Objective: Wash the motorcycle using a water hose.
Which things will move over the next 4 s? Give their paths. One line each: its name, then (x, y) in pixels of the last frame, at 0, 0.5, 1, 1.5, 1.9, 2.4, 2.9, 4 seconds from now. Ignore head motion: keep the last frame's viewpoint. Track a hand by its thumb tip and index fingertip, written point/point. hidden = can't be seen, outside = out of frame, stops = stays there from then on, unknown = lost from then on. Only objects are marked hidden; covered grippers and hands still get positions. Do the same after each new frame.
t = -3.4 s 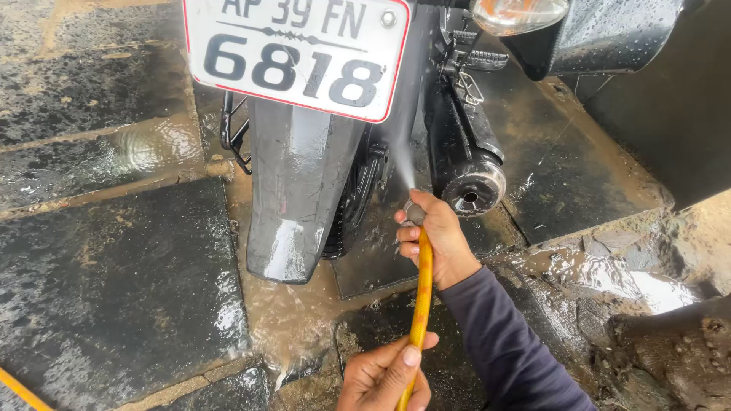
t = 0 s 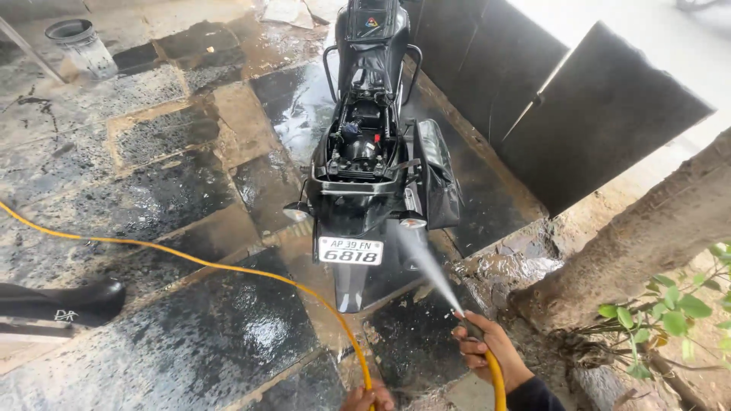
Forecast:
yellow water hose with nozzle: (495, 371) (302, 321) (258, 371) (151, 393) (112, 380) (116, 291) (119, 214) (110, 117)
right hand: (471, 314)/(464, 319) (372, 371)/(372, 374) (303, 301)/(301, 306) (255, 312)/(243, 325) (230, 319)/(221, 327) (210, 223)/(210, 228) (200, 153)/(205, 159) (146, 53)/(149, 58)

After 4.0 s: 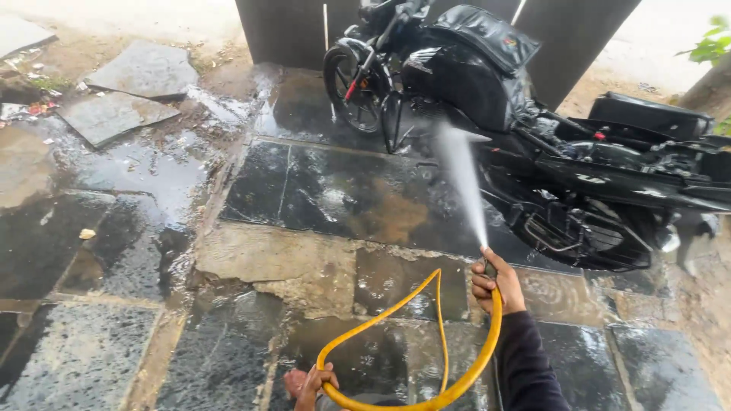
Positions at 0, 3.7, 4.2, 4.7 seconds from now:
yellow water hose with nozzle: (480, 365) outside outside outside
right hand: (487, 247)/(481, 251) outside outside outside

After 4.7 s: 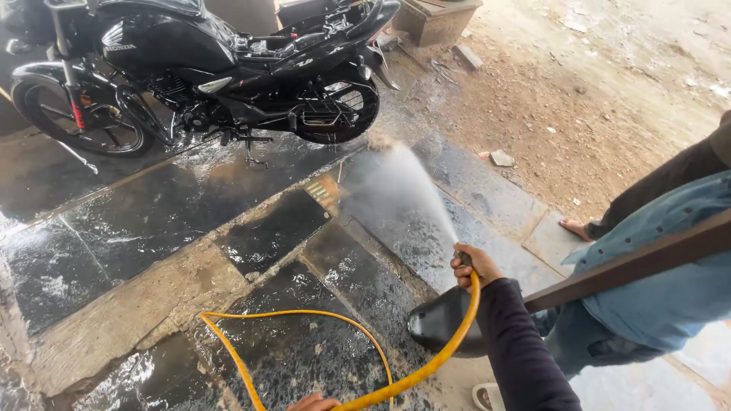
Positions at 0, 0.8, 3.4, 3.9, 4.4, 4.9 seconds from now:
yellow water hose with nozzle: (455, 340) (316, 301) outside outside outside outside
left hand: outside/(337, 410) (196, 387)/(198, 383) unknown
right hand: (457, 244)/(455, 250) (274, 252)/(272, 261) outside outside outside outside

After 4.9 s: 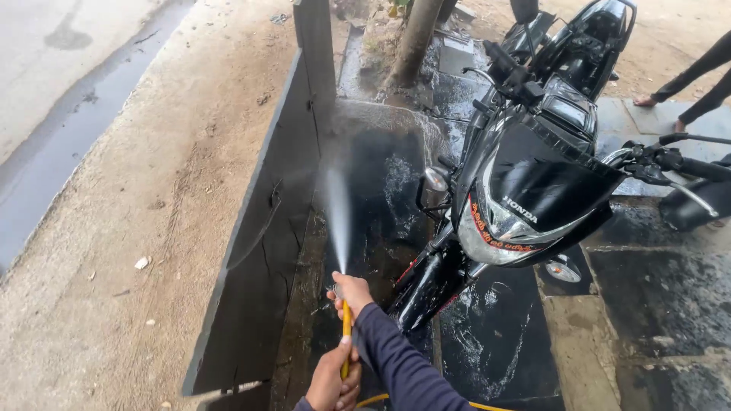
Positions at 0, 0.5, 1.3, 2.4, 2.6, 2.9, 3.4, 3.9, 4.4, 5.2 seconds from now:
yellow water hose with nozzle: (346, 325) (362, 285) (446, 340) outside outside (429, 316) (366, 282) (358, 271) (362, 279) (389, 299)
motorcycle front wheel: (423, 291) (423, 291) (417, 320) (426, 313) stops
left hand: (342, 340)/(358, 361) (358, 305)/(361, 327) (388, 330)/(385, 308) outside/(352, 391) (296, 354)/(306, 324) (275, 240)/(276, 224) (262, 216)/(236, 202) (262, 221)/(239, 210) stops
right hand: (335, 274)/(336, 282) (368, 258)/(364, 244) outside/(452, 404) outside (470, 379)/(463, 367) (444, 238)/(444, 235) (401, 221)/(407, 220) (399, 210)/(406, 211) (404, 211)/(409, 213) (432, 229)/(435, 230)

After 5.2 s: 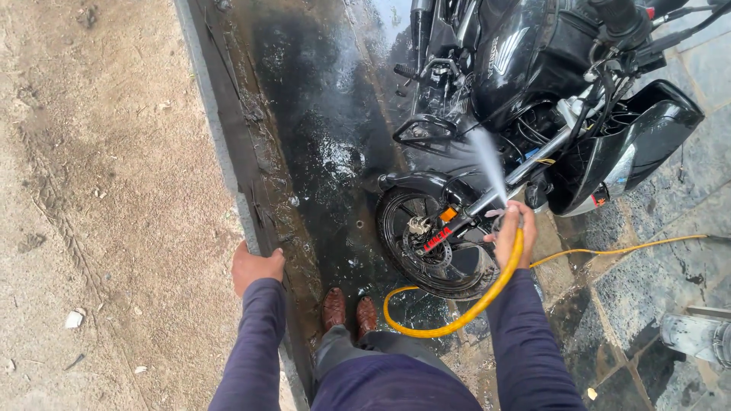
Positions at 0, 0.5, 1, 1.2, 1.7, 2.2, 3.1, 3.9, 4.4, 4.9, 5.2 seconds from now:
yellow water hose with nozzle: (489, 297) (531, 307) (477, 247) (455, 214) (436, 195) (462, 207) (466, 257) (463, 259) (459, 235) (466, 223) (465, 225)
left hand: (277, 251)/(244, 243) (281, 247)/(245, 246) (276, 252)/(265, 256) (279, 252)/(263, 256) (277, 256)/(258, 262) (276, 254)/(262, 259) (276, 252)/(263, 252) (279, 248)/(265, 248) (282, 248)/(263, 248) (289, 249)/(261, 247) (286, 257)/(264, 257)
right hand: (512, 207)/(506, 202) (551, 196)/(541, 190) (495, 156)/(491, 153) (480, 133)/(477, 133) (467, 122)/(468, 123) (486, 130)/(484, 131) (496, 179)/(494, 176) (490, 181)/(487, 178) (483, 162)/(484, 158) (490, 152)/(490, 151) (495, 151)/(498, 150)

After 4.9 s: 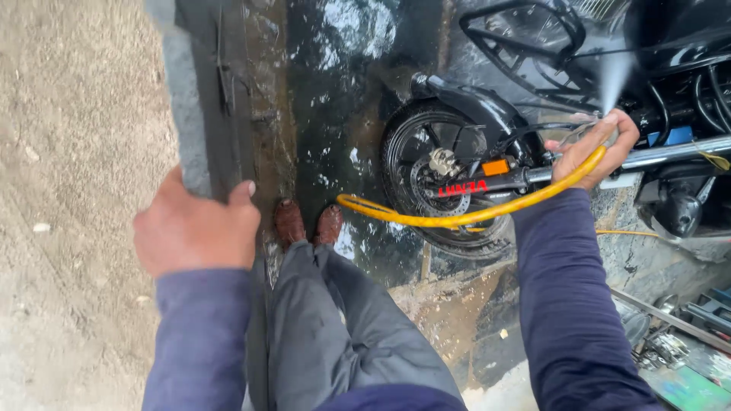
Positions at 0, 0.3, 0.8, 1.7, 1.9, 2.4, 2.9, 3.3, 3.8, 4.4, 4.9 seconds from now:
yellow water hose with nozzle: (514, 205) (509, 205) (467, 178) (430, 114) (438, 128) (461, 213) (467, 217) (485, 199) (485, 246) (491, 243) (458, 234)
left hand: (243, 196)/(190, 176) (235, 206)/(196, 194) (229, 214)/(210, 170) (249, 225)/(195, 178) (249, 223)/(193, 175) (250, 214)/(190, 170) (233, 218)/(195, 171) (229, 218)/(193, 172) (230, 222)/(192, 169) (219, 202)/(164, 180) (208, 217)/(192, 211)
right hand: (612, 119)/(608, 115) (619, 119)/(617, 115) (572, 76)/(574, 75) (530, 16)/(533, 25) (536, 43)/(539, 50) (550, 140)/(554, 134) (564, 129)/(567, 121) (590, 88)/(588, 82) (583, 163)/(577, 158) (586, 158)/(588, 148) (544, 170)/(550, 159)

